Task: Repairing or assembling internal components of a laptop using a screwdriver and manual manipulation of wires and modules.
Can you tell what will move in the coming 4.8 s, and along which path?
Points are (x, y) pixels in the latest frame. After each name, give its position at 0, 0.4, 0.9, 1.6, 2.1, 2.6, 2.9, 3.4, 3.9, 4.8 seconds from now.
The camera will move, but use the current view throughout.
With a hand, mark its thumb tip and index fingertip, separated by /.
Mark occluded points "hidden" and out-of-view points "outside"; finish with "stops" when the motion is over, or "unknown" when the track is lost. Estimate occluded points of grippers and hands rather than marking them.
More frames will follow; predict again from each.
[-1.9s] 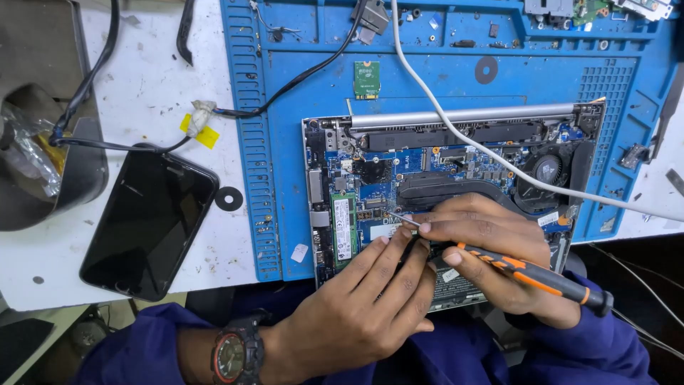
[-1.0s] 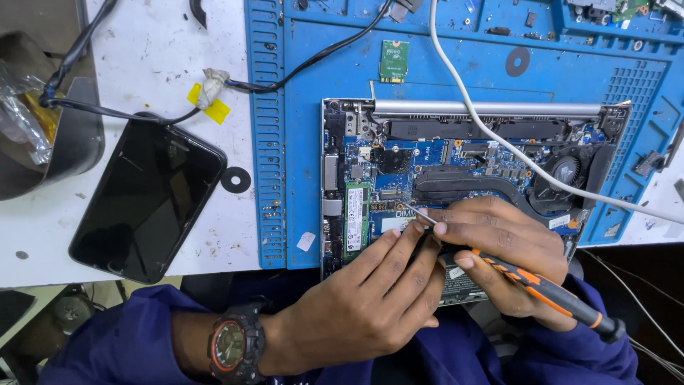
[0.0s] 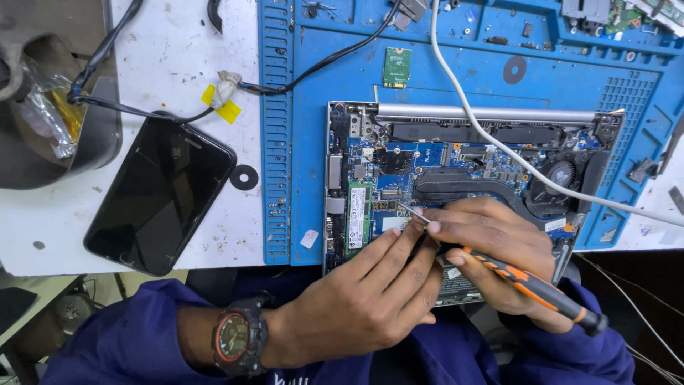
orange and black screwdriver: (513, 274) (661, 370) outside outside (616, 377) (597, 343) (615, 362) (596, 354) (590, 343) (592, 366)
left hand: (446, 315)/(437, 262) (456, 356)/(448, 340) outside (393, 265)/(397, 222) (388, 164)/(408, 103) (377, 166)/(397, 110) (383, 190)/(395, 121) (347, 179)/(397, 137) (431, 302)/(482, 292) (412, 231)/(436, 207)
right hand: (454, 255)/(433, 229) (597, 350)/(557, 314) outside outside/(605, 365) (601, 367)/(588, 333) (579, 339)/(564, 309) (606, 347)/(594, 319) (589, 307)/(573, 290) (584, 293)/(562, 283) (592, 314)/(573, 294)

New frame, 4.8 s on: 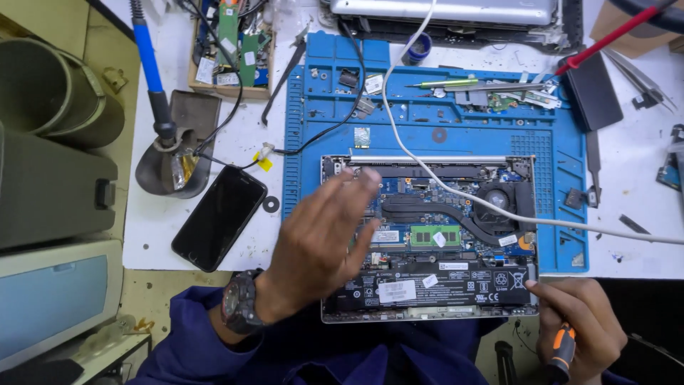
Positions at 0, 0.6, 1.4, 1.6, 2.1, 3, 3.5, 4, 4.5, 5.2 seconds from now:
orange and black screwdriver: (562, 348) (562, 342) (552, 337) (552, 334) (552, 341) (555, 330) (532, 310) (510, 341) (512, 341) (499, 378)
small green wireless card with a white label: (362, 137) (362, 137) (362, 137) (362, 137) (362, 137) (362, 137) (362, 137) (362, 137) (386, 177) (451, 286)
left hand: (379, 221)/(373, 180) (337, 186)/(354, 175) (335, 198)/(355, 184) (354, 199)/(354, 188) (362, 193)/(362, 176) (359, 195)/(361, 184) (359, 200)/(362, 173) (331, 157)/(364, 146) (343, 134)/(368, 136) (439, 336)/(442, 307)
right hand: (544, 294)/(531, 286) (544, 291)/(528, 283) (535, 282)/(520, 281) (529, 286)/(520, 279) (535, 289)/(519, 286) (532, 287)/(521, 282) (517, 300)/(511, 279) (513, 322)/(494, 303) (519, 322)/(497, 303) (465, 324)/(476, 295)

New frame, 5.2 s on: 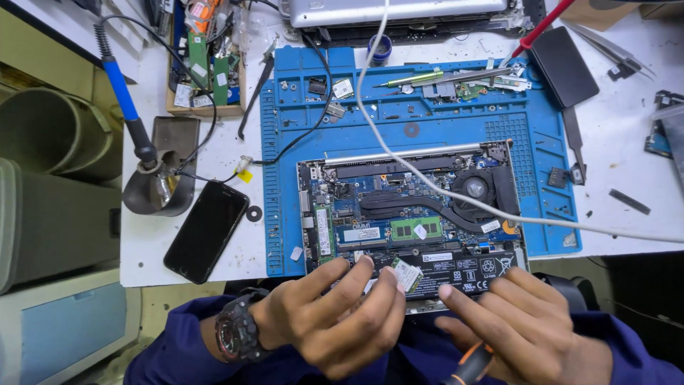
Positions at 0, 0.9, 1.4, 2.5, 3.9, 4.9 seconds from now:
orange and black screwdriver: (472, 364) (455, 309) (431, 308) (438, 295) (436, 299) (429, 281)
small green wireless card with a white label: (405, 275) (421, 259) (413, 260) (365, 186) stops
left hand: (391, 324)/(401, 297) (408, 266)/(422, 254) (406, 267)/(403, 266) (353, 194)/(360, 187) (349, 194)/(364, 184) (334, 193)/(367, 173)
right hand: (439, 313)/(445, 283) (426, 279)/(432, 250) (416, 274)/(422, 246) (428, 269)/(424, 235) (426, 271)/(423, 243) (426, 265)/(436, 242)

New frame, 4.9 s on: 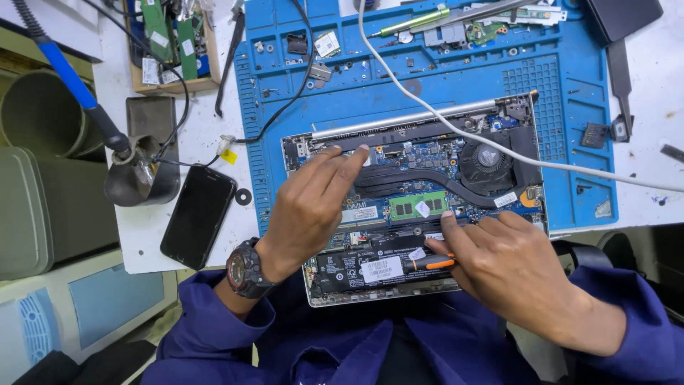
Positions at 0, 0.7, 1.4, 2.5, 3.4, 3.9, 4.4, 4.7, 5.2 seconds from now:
orange and black screwdriver: (438, 262) (442, 260) (445, 294) (478, 305) (477, 295) (478, 282) (477, 312) (475, 305) (468, 303)
left hand: (327, 172)/(362, 148) (341, 189)/(358, 160) (342, 200)/(364, 164) (356, 195)/(367, 165) (369, 199)/(363, 165) (365, 198)/(354, 175) (307, 81)/(323, 82) (315, 60)/(319, 68) (324, 64)/(319, 69)
right hand: (434, 245)/(446, 219) (434, 248)/(449, 225) (453, 269)/(451, 247) (481, 285)/(492, 278) (483, 277)/(474, 266) (472, 277)/(471, 256) (472, 305)/(472, 286) (476, 299)/(472, 280) (472, 297)/(469, 277)

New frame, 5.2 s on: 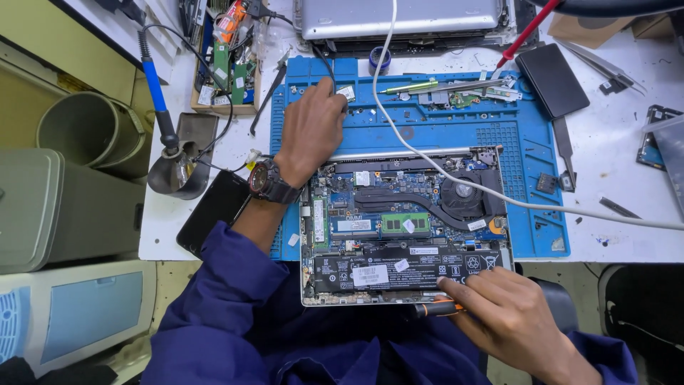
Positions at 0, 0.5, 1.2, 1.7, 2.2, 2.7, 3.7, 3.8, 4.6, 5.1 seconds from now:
orange and black screwdriver: (442, 308) (440, 306) (440, 308) (457, 310) (499, 312) (414, 238) (411, 237) (415, 238) (426, 229) (405, 209)
tiny screw: hidden hidden hidden hidden hidden (345, 201) (343, 207) (343, 208) (352, 188) (351, 169)
left hand: (341, 110)/(336, 113) (338, 112)/(343, 118) (324, 110)/(340, 115) (349, 133)/(348, 138) (346, 201)/(345, 195) (346, 205)/(341, 197) (348, 210)/(340, 201) (348, 210)/(340, 201) (352, 208)/(347, 187) (362, 212)/(351, 185)
right hand: (446, 304)/(444, 285) (445, 299)/(441, 283) (442, 303)/(441, 283) (449, 305)/(459, 297) outside/(502, 297) (414, 248)/(410, 230) (412, 255)/(407, 227) (416, 252)/(414, 227) (418, 243)/(429, 211) (400, 224)/(405, 193)

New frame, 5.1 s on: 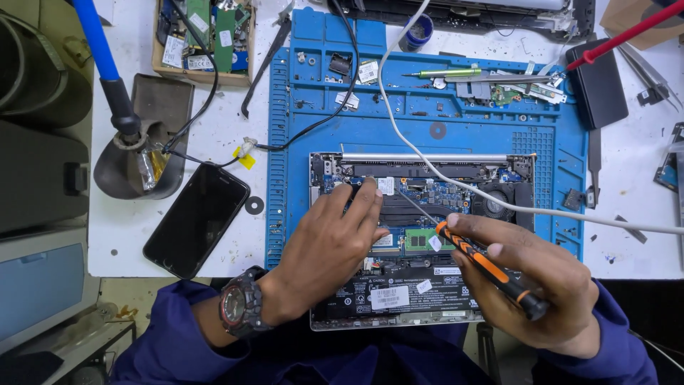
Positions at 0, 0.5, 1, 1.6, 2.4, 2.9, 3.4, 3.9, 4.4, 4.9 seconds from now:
orange and black screwdriver: (476, 256) (443, 207) (415, 189) (408, 187) (427, 193) (462, 246) (490, 294) (533, 383) (534, 383) (541, 361)
left hand: (388, 228)/(376, 194) (384, 229)/(373, 195) (380, 229)/(365, 206) (382, 232)/(369, 201) (380, 231)/(373, 196) (382, 223)/(365, 211) (381, 232)/(378, 232) (361, 115)/(348, 129) (340, 87)/(357, 100) (238, 231)/(291, 210)
right hand: (456, 265)/(490, 246) (433, 213)/(472, 185) (407, 198)/(429, 164) (401, 197)/(418, 160) (408, 195)/(444, 160) (441, 245)/(495, 220) (464, 288)/(553, 283) (507, 375)/outside (511, 377)/outside (525, 350)/(586, 333)

